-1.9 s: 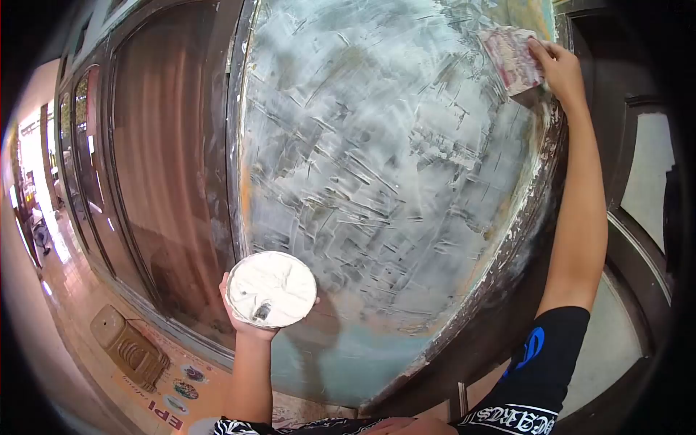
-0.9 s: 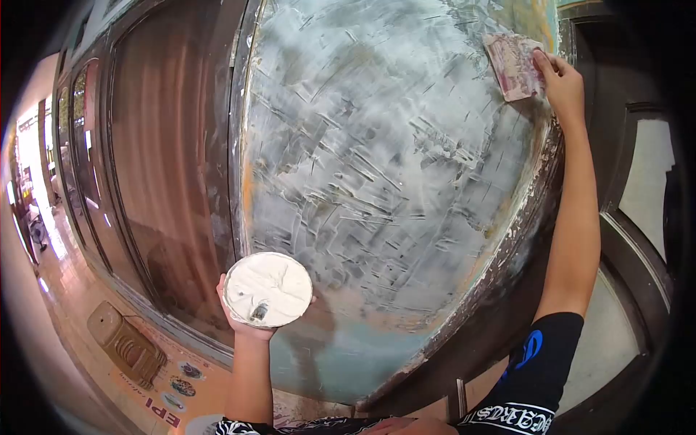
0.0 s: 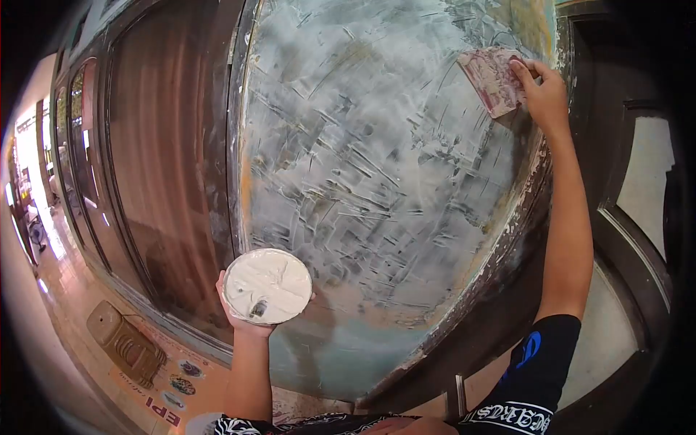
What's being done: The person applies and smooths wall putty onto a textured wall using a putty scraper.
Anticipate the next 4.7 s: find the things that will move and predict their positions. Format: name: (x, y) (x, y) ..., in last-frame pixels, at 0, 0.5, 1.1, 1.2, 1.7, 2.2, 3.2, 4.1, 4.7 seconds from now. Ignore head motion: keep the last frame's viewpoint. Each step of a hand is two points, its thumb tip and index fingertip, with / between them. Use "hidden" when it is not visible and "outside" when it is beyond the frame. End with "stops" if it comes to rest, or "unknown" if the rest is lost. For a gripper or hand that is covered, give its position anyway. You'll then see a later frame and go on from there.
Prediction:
round container of white putty: (268, 286) (268, 289) (262, 289) (266, 289) (264, 288) (260, 291) (271, 345) (231, 338) hidden
red putty scraper: (493, 79) (486, 77) (446, 167) (444, 164) (458, 167) (470, 150) (280, 292) (251, 320) (247, 316)
left hand: (219, 273)/(260, 252) (222, 275)/(258, 255) (217, 277)/(254, 255) (220, 274)/(258, 254) (221, 275)/(254, 256) (215, 278)/(249, 259) (233, 320)/(265, 310) (193, 320)/(224, 305) unknown
right hand: (509, 70)/(512, 73) (504, 66)/(507, 68) (463, 142)/(468, 136) (454, 147)/(460, 142) (470, 146)/(475, 141) (483, 128)/(486, 123) (291, 275)/(284, 274) (254, 300)/(249, 296) (249, 294)/(245, 291)

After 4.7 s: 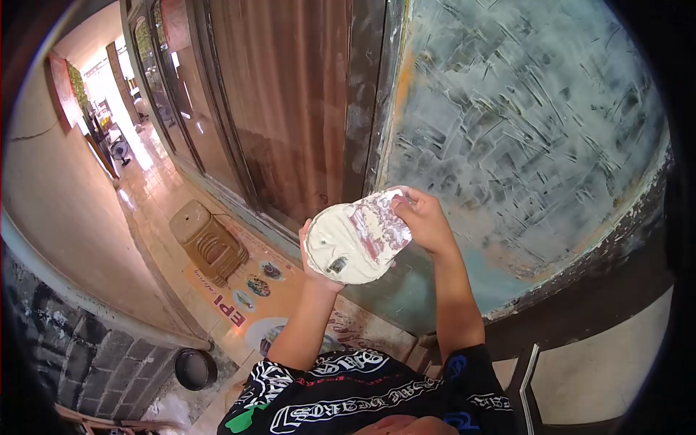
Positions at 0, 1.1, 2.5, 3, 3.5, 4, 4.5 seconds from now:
round container of white putty: hidden (398, 240) (499, 232) (499, 230) (488, 225) (488, 226) (481, 224)
red putty scraper: (382, 225) (412, 232) (637, 117) (637, 112) (636, 120) (645, 111) hidden
right hand: (392, 201)/(385, 196) (421, 206)/(412, 198) unknown

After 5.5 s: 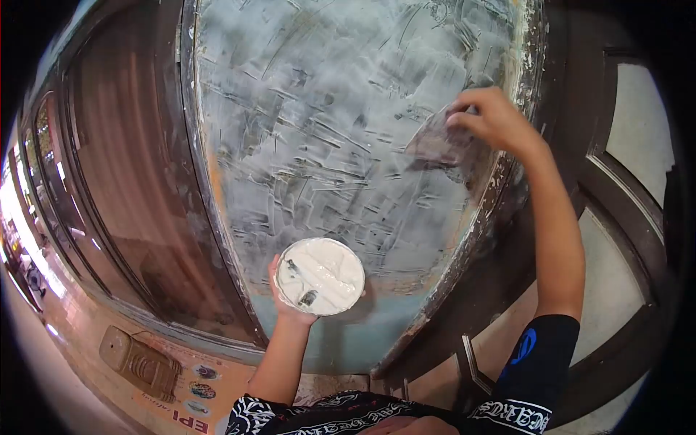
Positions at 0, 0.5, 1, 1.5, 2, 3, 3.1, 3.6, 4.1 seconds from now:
round container of white putty: (320, 276) (306, 279) (304, 281) (304, 284) (312, 283) (305, 282) stops
red putty scraper: (440, 138) (436, 146) (424, 146) (450, 164) (476, 95) (480, 79) (498, 65) (493, 90) (440, 136)
left hand: (275, 257)/(315, 242) (262, 261)/(299, 243) (262, 263)/(298, 247) (260, 266)/(298, 250) (272, 263)/(310, 248) (263, 265)/(299, 248) stops
right hand: (453, 121)/(453, 110) (451, 127)/(454, 117) (438, 126)/(438, 114) (465, 147)/(470, 136) (497, 79)/(500, 75) (494, 60)/(497, 58) (509, 53)/(513, 54) (506, 80)/(509, 79) (455, 124)/(457, 121)

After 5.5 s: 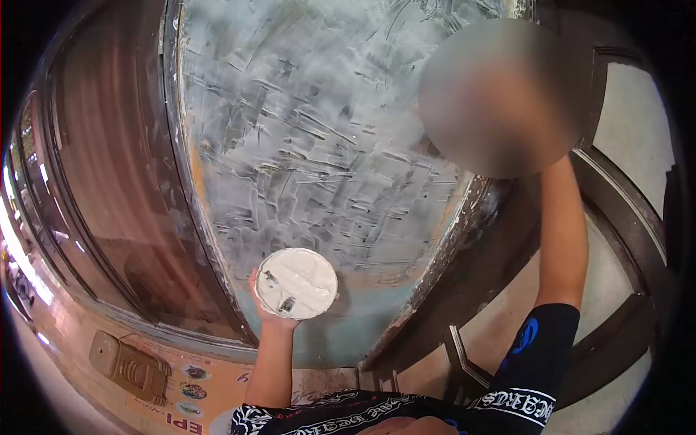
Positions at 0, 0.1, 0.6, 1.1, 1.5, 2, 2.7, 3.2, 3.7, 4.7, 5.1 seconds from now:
round container of white putty: (297, 284) (302, 284) (301, 289) (292, 303) (284, 317) (280, 328) (272, 316) (260, 309) (265, 312) (265, 293) (275, 273)
red putty scraper: (457, 109) (421, 139) (383, 202) (295, 275) (270, 280) (291, 294) (305, 285) (301, 270) (279, 290) (301, 258) (285, 257)
left hand: (256, 268)/(290, 251) (259, 271)/(292, 254) (257, 274)/(288, 255) (253, 294)/(277, 275) (244, 310)/(267, 292) (243, 315)/(264, 301) (235, 304)/(259, 291) (224, 300)/(246, 284) (232, 301)/(254, 285) (230, 284)/(253, 269) (243, 263)/(268, 251)
right hand: (468, 87)/(469, 82) (445, 114)/(448, 108) (408, 166)/(397, 153) (299, 259)/(292, 258) (277, 267)/(271, 266) (296, 282)/(288, 280) (311, 280)/(304, 275) (320, 263)/(313, 261) (293, 267)/(288, 267) (318, 262)/(317, 266) (312, 263)/(300, 252)

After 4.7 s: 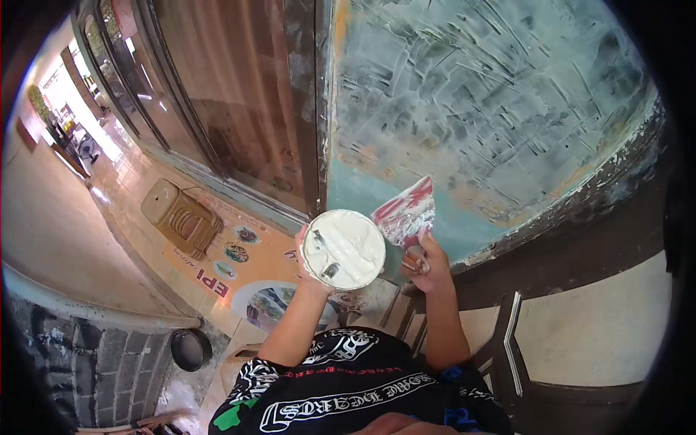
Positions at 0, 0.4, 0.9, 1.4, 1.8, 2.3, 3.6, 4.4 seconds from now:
round container of white putty: (344, 250) (365, 230) (368, 221) (370, 213) (372, 209) (375, 206) (384, 184) (454, 144)
red putty scraper: (407, 214) (385, 227) (375, 224) (387, 220) (388, 214) (392, 209) (414, 182) (503, 103)
left hand: (301, 226)/(338, 214) (326, 204)/(365, 195) (327, 196)/(368, 186) (326, 189)/(362, 178) (329, 186)/(366, 175) (332, 181)/(369, 172) (338, 159)/(376, 145) (398, 105)/(454, 97)
right hand: (425, 228)/(422, 233) (418, 246)/(409, 231) (401, 256)/(384, 239) (410, 251)/(397, 233) (416, 247)/(397, 227) (417, 236)/(401, 220) (455, 200)/(440, 183) (536, 119)/(526, 104)

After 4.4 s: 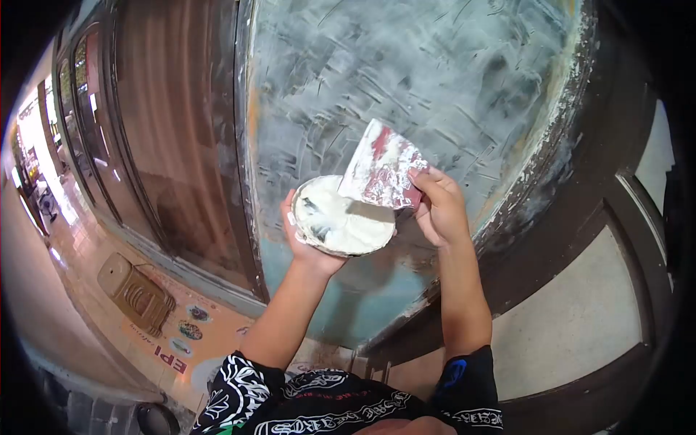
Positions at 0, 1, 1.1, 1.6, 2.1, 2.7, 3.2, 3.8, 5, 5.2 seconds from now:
round container of white putty: (343, 215) (306, 189) (295, 184) (220, 137) (185, 136) (194, 132) (188, 132) (179, 146) (213, 205) (206, 208)
red putty scraper: (382, 170) (323, 90) (321, 51) hidden hidden hidden outside outside (223, 208) (220, 215)
left hand: (291, 191)/(339, 175) (245, 177)/(294, 148) (235, 173)/(285, 144) (176, 129)/(212, 100) (153, 131)/(184, 108) (164, 127)/(188, 108) (158, 126)/(186, 106) (151, 138)/(185, 116) (185, 187)/(210, 171) (178, 194)/(199, 177)
right hand: (414, 174)/(404, 164) (364, 81)/(353, 82) (366, 44)/(355, 46) unknown

